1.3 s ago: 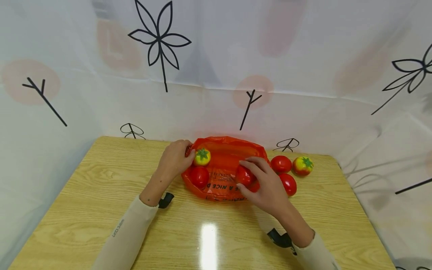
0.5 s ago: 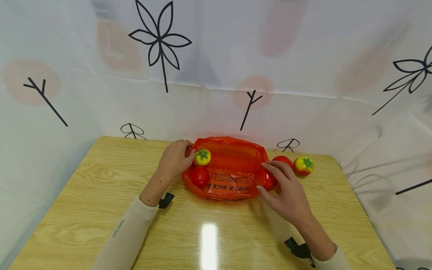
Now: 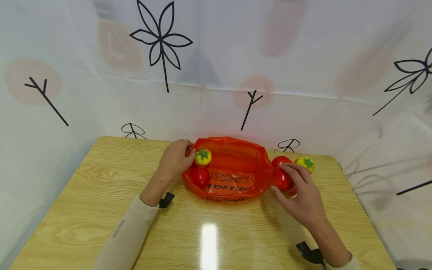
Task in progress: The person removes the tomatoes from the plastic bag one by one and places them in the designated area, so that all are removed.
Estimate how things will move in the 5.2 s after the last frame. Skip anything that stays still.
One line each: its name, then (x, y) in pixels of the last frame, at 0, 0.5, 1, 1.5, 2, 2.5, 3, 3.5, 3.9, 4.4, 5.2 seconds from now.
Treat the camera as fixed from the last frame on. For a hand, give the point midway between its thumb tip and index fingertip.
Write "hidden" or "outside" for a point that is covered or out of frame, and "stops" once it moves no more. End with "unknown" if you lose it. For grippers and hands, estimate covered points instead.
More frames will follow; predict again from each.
red tomato: (283, 179) (297, 181) (306, 182) (313, 184) (312, 186) (310, 187) stops
right hand: (284, 179) (298, 179) (307, 181) (316, 184) (316, 185) (314, 187) (313, 187) (311, 184) (302, 182) (288, 181) (265, 177)

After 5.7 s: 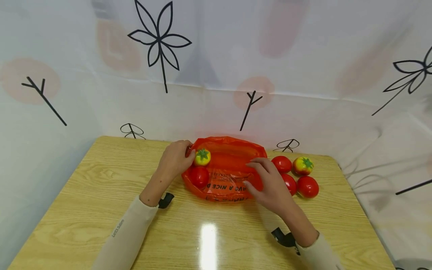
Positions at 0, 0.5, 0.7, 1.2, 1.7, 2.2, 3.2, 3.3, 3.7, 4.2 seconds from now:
red tomato: (199, 176) (199, 176) (199, 176) (199, 176) (199, 176) (199, 176) (200, 180) (200, 180) (202, 179) (208, 178)
right hand: (251, 176) (236, 176) (231, 175) (223, 176) (215, 179) (206, 179) (203, 183) (203, 183) (205, 181) (211, 179)

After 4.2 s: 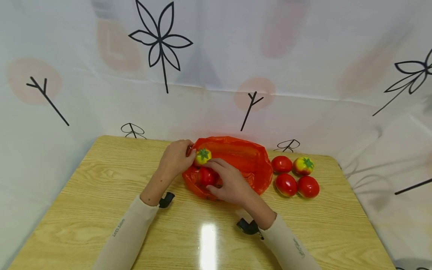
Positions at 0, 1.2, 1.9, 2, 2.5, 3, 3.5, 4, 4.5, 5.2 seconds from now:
red tomato: (208, 176) (230, 182) (243, 186) (245, 187) (259, 192) (271, 198) (281, 203) (289, 206) stops
right hand: (210, 178) (233, 185) (247, 189) (249, 190) (262, 195) (275, 200) (285, 205) (289, 207) stops

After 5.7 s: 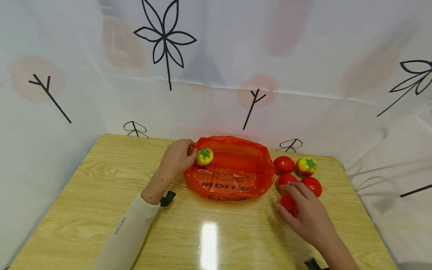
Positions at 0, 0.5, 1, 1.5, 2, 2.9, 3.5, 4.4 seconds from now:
right hand: (285, 199) (272, 191) (260, 185) (249, 180) (238, 174) (222, 168) (212, 164) (206, 162)

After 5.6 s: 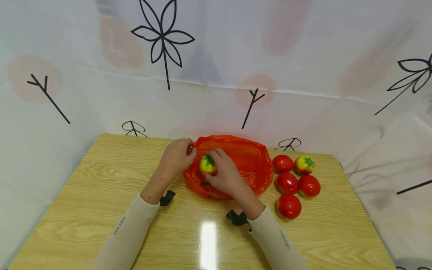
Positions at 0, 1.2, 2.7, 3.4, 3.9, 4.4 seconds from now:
yellow-topped tomato with green stem: (208, 165) (225, 173) (263, 184) (281, 190) (294, 193) (303, 197)
right hand: (209, 165) (225, 174) (265, 185) (283, 191) (297, 191) (307, 196)

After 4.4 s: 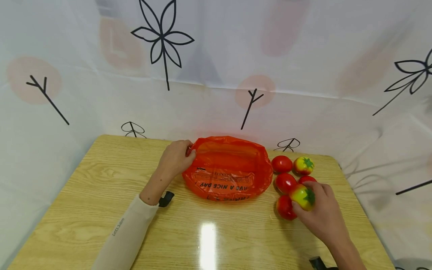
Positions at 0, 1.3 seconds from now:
yellow-topped tomato with green stem: (302, 197) (313, 207)
right hand: (306, 197) (318, 208)

